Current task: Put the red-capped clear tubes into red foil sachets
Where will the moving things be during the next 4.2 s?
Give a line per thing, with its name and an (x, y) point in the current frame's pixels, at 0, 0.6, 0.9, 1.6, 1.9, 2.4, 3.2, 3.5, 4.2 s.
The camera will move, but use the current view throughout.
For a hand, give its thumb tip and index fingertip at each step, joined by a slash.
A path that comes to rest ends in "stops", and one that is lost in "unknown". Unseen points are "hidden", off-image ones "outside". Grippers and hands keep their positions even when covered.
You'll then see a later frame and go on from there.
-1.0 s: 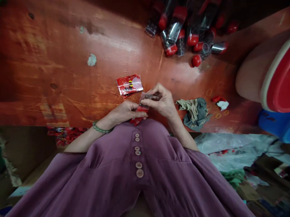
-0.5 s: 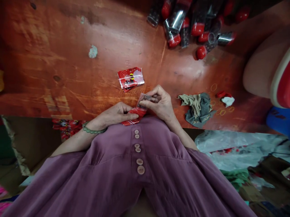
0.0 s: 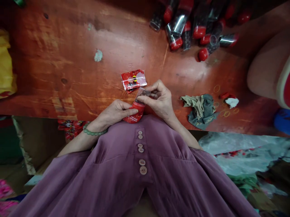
red foil sachet with barcode: (134, 113) (134, 108) (131, 105) (132, 97) (129, 86) (125, 74) (117, 56) (126, 60) (132, 54)
red-capped clear tube: (143, 96) (144, 93) (141, 93) (146, 95) (145, 88) (139, 84) (140, 75) (144, 78) (148, 75)
left hand: (140, 111)/(138, 116) (142, 105)/(141, 108) (139, 103)/(138, 104) (143, 100)/(139, 98) (111, 80)/(128, 78) (136, 80)/(136, 83) (132, 61)/(131, 68) (143, 70)/(142, 70) (141, 71)/(142, 71)
right hand: (136, 97)/(147, 94) (137, 92)/(148, 90) (136, 90)/(147, 89) (141, 101)/(135, 92) (143, 91)/(136, 82) (138, 89)/(134, 75) (132, 81)/(134, 67) (137, 82)/(141, 70) (139, 83)/(144, 65)

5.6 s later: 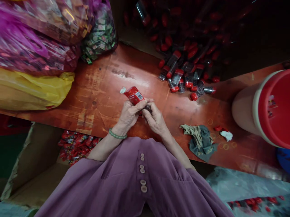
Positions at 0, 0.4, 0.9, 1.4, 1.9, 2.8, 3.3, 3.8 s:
red foil sachet with barcode: (135, 96) (138, 91) (139, 95) (143, 102) (144, 98) (149, 103) hidden hidden
left hand: (148, 100)/(149, 100) (139, 97)/(145, 98) (145, 99)/(146, 101) (149, 105)/(154, 102) (149, 101)/(149, 103) (156, 107)/(158, 106) unknown
right hand: (143, 110)/(143, 110) (142, 107)/(141, 104) (143, 108)/(145, 108) (143, 113)/(145, 112) (145, 111)/(144, 113) (149, 112)/(151, 116) (147, 130)/(147, 125) (196, 136)/(195, 128)

